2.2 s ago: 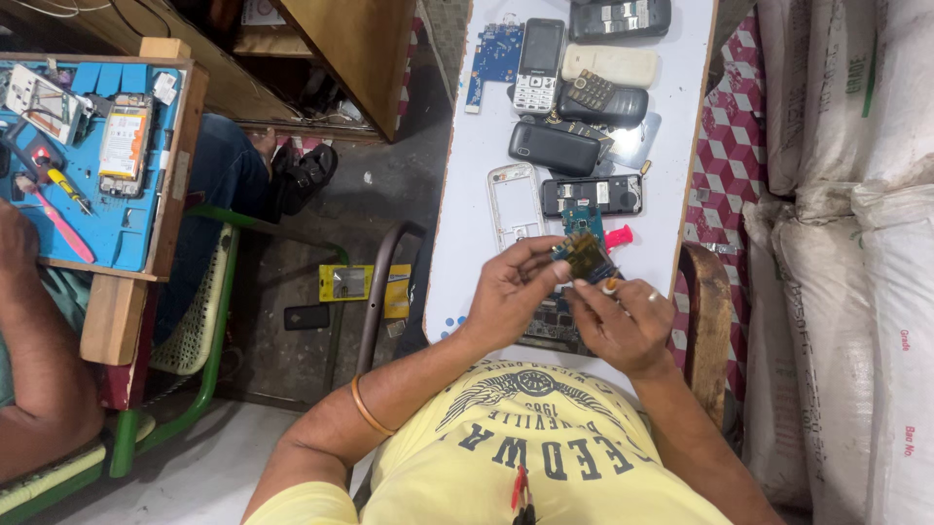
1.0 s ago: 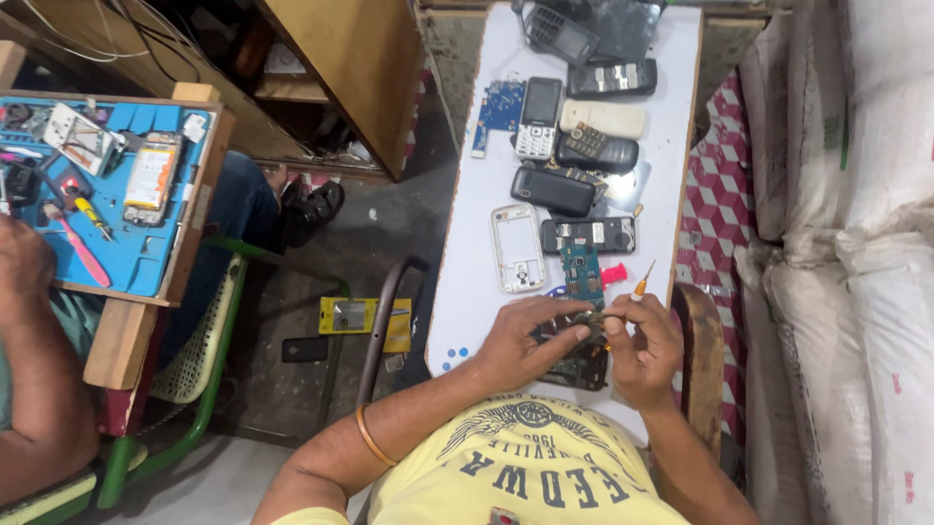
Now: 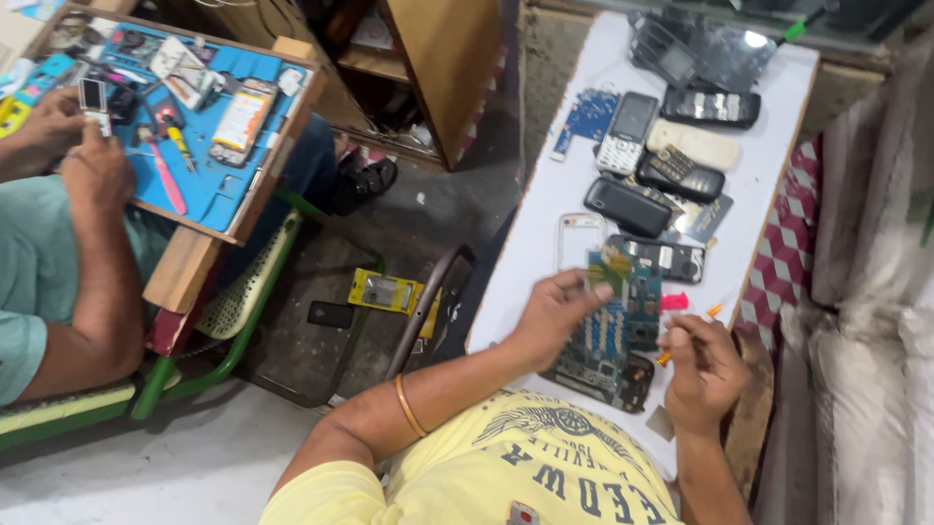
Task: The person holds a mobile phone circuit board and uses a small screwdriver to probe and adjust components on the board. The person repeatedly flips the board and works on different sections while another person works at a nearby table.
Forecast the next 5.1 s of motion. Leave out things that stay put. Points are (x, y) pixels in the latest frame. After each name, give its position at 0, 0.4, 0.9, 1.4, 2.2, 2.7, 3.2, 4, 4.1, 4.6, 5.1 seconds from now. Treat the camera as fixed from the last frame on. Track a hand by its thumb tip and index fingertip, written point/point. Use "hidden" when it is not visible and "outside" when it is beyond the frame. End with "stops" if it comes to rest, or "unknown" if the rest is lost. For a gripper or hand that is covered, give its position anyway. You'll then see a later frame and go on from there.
blue keypad circuit board with yellow tape: (607, 303) (602, 292) (612, 301) (608, 313) (614, 309) (624, 310) stops
small orange screwdriver: (698, 327) (673, 319) (655, 315) (646, 321) (643, 316) (653, 316) (655, 317) (653, 319) (654, 319) (657, 319) (649, 320)
left hand: (608, 292)/(612, 290) (594, 278)/(607, 273) (606, 297)/(615, 275) (611, 300)/(618, 295) (603, 287)/(622, 297) (610, 303)/(631, 288) (608, 308)/(621, 278) (612, 304)/(627, 279) (613, 306)/(627, 280) stops
right hand: (677, 331)/(678, 318) (645, 334)/(645, 321) (628, 340)/(632, 333) (617, 348)/(626, 344) (625, 342)/(624, 345) (636, 342)/(631, 345) (637, 344)/(632, 345) (631, 341)/(636, 346) (632, 342)/(637, 347) (634, 344)/(636, 347) (628, 345)/(629, 349)

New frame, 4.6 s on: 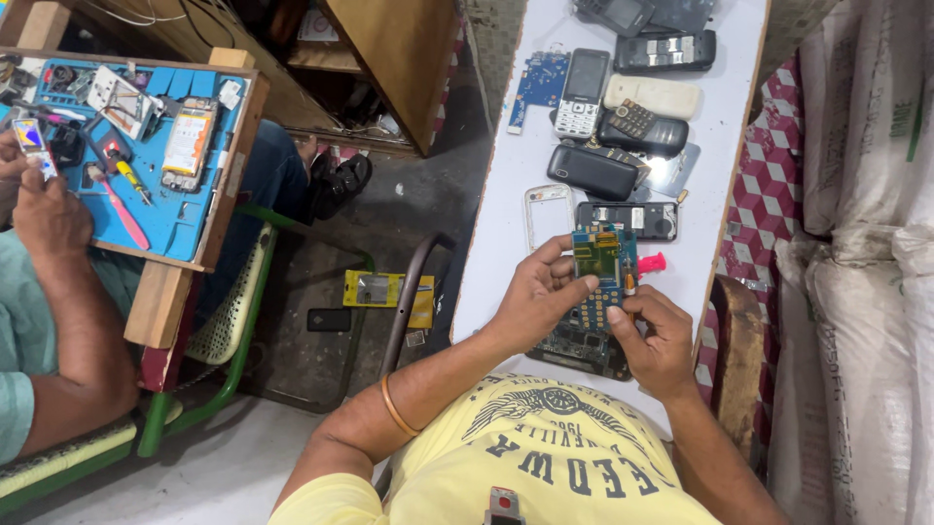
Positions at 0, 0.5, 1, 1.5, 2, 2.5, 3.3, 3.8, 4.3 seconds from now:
blue keypad circuit board with yellow tape: (598, 280) (593, 282) (584, 285) (580, 290) (581, 291) (611, 273) (588, 280) stops
small orange screwdriver: (630, 281) (622, 283) (618, 289) (609, 293) (610, 294) (636, 285) (612, 294) hidden hidden
left hand: (591, 282)/(596, 245) (589, 276)/(591, 251) (591, 263)/(589, 248) (589, 265)/(590, 258) (583, 263)/(589, 254) (578, 262)/(599, 252) (578, 265)/(586, 271) (583, 252)/(584, 268) (568, 246)/(585, 273)
right hand: (611, 310)/(614, 314) (604, 313)/(607, 316) (603, 316)/(605, 319) (595, 322)/(601, 327) (599, 321)/(602, 328) (625, 303)/(619, 310) (590, 317)/(597, 318) (580, 324)/(588, 326) (594, 316)/(592, 320)

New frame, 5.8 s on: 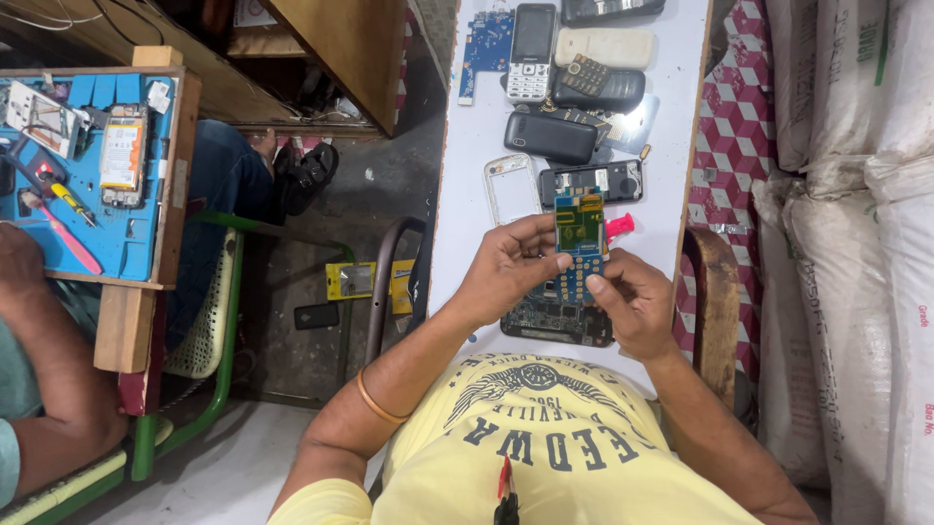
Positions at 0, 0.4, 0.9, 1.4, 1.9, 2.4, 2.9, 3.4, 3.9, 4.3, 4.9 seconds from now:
left hand: (565, 260)/(573, 220) (559, 243)/(565, 219) (558, 239)/(565, 233) (545, 229)/(567, 223) (550, 234)/(564, 217) (554, 237)/(565, 225) (555, 240)/(565, 220) (556, 248)/(562, 211) (558, 239)/(565, 222) (555, 237)/(560, 237) (564, 244)/(569, 233)
right hand: (593, 279)/(590, 287) (588, 281)/(589, 288) (577, 287)/(585, 290) (584, 282)/(585, 287) (585, 280)/(584, 285) (577, 287)/(584, 291) (583, 283)/(585, 286) (587, 280)/(585, 284) (582, 283)/(585, 287) (575, 287)/(586, 291) (576, 290)/(586, 293)

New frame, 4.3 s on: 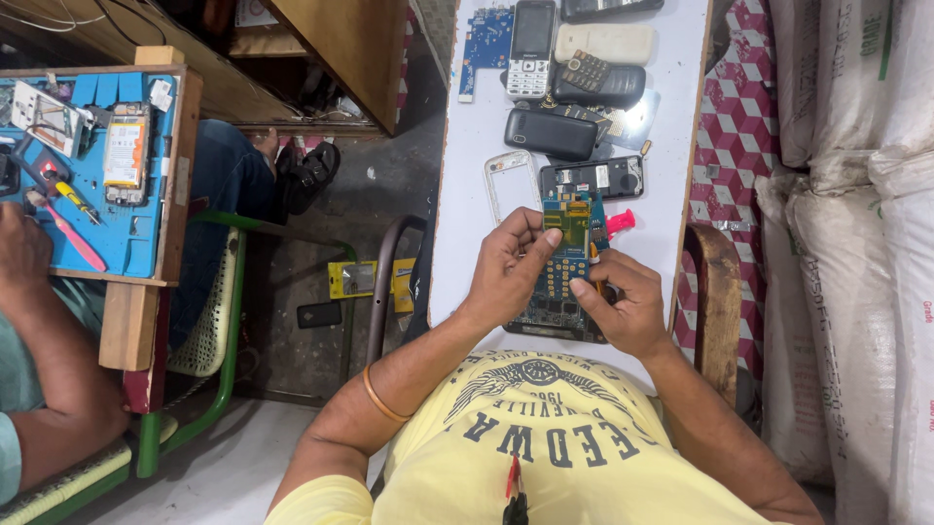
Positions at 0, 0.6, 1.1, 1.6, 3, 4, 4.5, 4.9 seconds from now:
blue keypad circuit board with yellow tape: (566, 252) (568, 253) (566, 259) (592, 252) (598, 249) (599, 241) (601, 241) (608, 240)
left hand: (555, 234)/(560, 235) (564, 241)/(569, 230) (567, 245)/(575, 239) (575, 241)/(576, 215) outside/(559, 466) (422, 216)/(403, 198) (424, 217)/(409, 205) (426, 221)/(409, 209)
right hand: (575, 284)/(587, 288) (577, 287)/(586, 290) (576, 294)/(590, 296) (597, 284)/(598, 291) (602, 278)/(613, 292) (605, 273)/(606, 281) (606, 273)/(609, 281) (613, 271)/(614, 278)

